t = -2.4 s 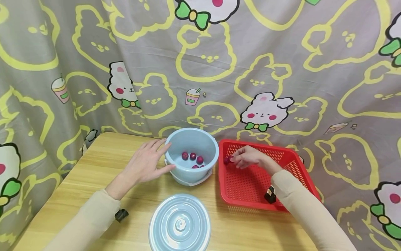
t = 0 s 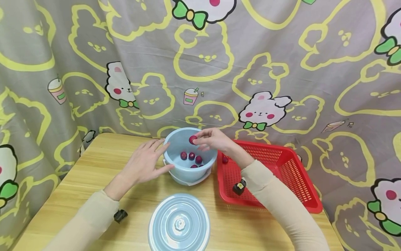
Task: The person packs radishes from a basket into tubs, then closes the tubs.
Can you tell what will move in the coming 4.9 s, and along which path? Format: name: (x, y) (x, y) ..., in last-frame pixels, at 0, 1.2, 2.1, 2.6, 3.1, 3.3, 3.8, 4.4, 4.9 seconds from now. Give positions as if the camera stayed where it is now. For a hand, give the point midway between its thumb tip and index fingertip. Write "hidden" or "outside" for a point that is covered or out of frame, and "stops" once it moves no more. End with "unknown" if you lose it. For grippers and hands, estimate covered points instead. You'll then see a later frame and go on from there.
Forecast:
right hand: (194, 141) (189, 147) (211, 139) (224, 142) (228, 148) (229, 149) (231, 151) (231, 156) (228, 160)

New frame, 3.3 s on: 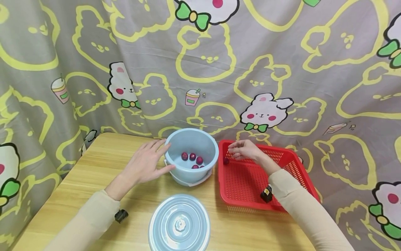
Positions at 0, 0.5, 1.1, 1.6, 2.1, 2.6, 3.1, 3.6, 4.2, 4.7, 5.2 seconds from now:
small red radish: (226, 161) (226, 161) (226, 161) (226, 161) (226, 161) (227, 162) (226, 163) (226, 164) (227, 163) (229, 154) (229, 147)
right hand: (230, 150) (232, 152) (232, 157) (229, 161) (229, 163) (227, 164) (228, 166) (226, 166) (228, 164) (230, 156) (230, 148)

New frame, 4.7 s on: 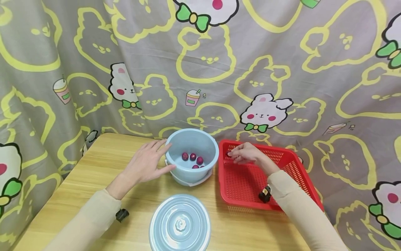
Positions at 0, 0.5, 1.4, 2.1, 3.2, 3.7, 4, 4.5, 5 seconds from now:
small red radish: (229, 154) (229, 147) (207, 140) (192, 146) (179, 164) stops
right hand: (230, 156) (230, 148) (208, 143) (192, 148) (188, 150) (196, 148) (204, 154) (212, 172) (208, 201)

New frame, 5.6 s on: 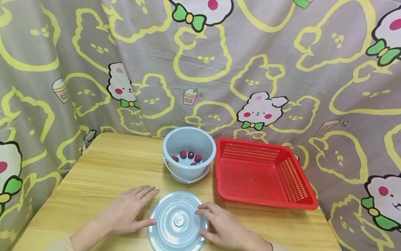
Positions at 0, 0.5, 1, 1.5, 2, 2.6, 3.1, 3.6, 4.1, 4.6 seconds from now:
light blue round lid: (179, 220) (179, 220) (179, 221) (178, 220) (178, 220) (177, 220) (176, 218) (177, 210) (182, 193) (185, 177)
left hand: (158, 207) (160, 221) (159, 227) (159, 228) (158, 229) (155, 229) (152, 229) (151, 221) (156, 202) (159, 186)
right hand: (196, 226) (199, 229) (199, 229) (198, 230) (199, 231) (199, 232) (200, 232) (204, 223) (208, 205) (211, 187)

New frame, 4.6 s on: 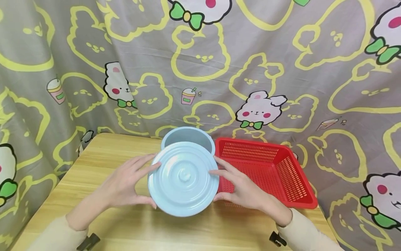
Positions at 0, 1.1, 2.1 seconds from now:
light blue round lid: (184, 178) (187, 155) hidden
left hand: (158, 187) (166, 164) unknown
right hand: (210, 188) (212, 162) unknown

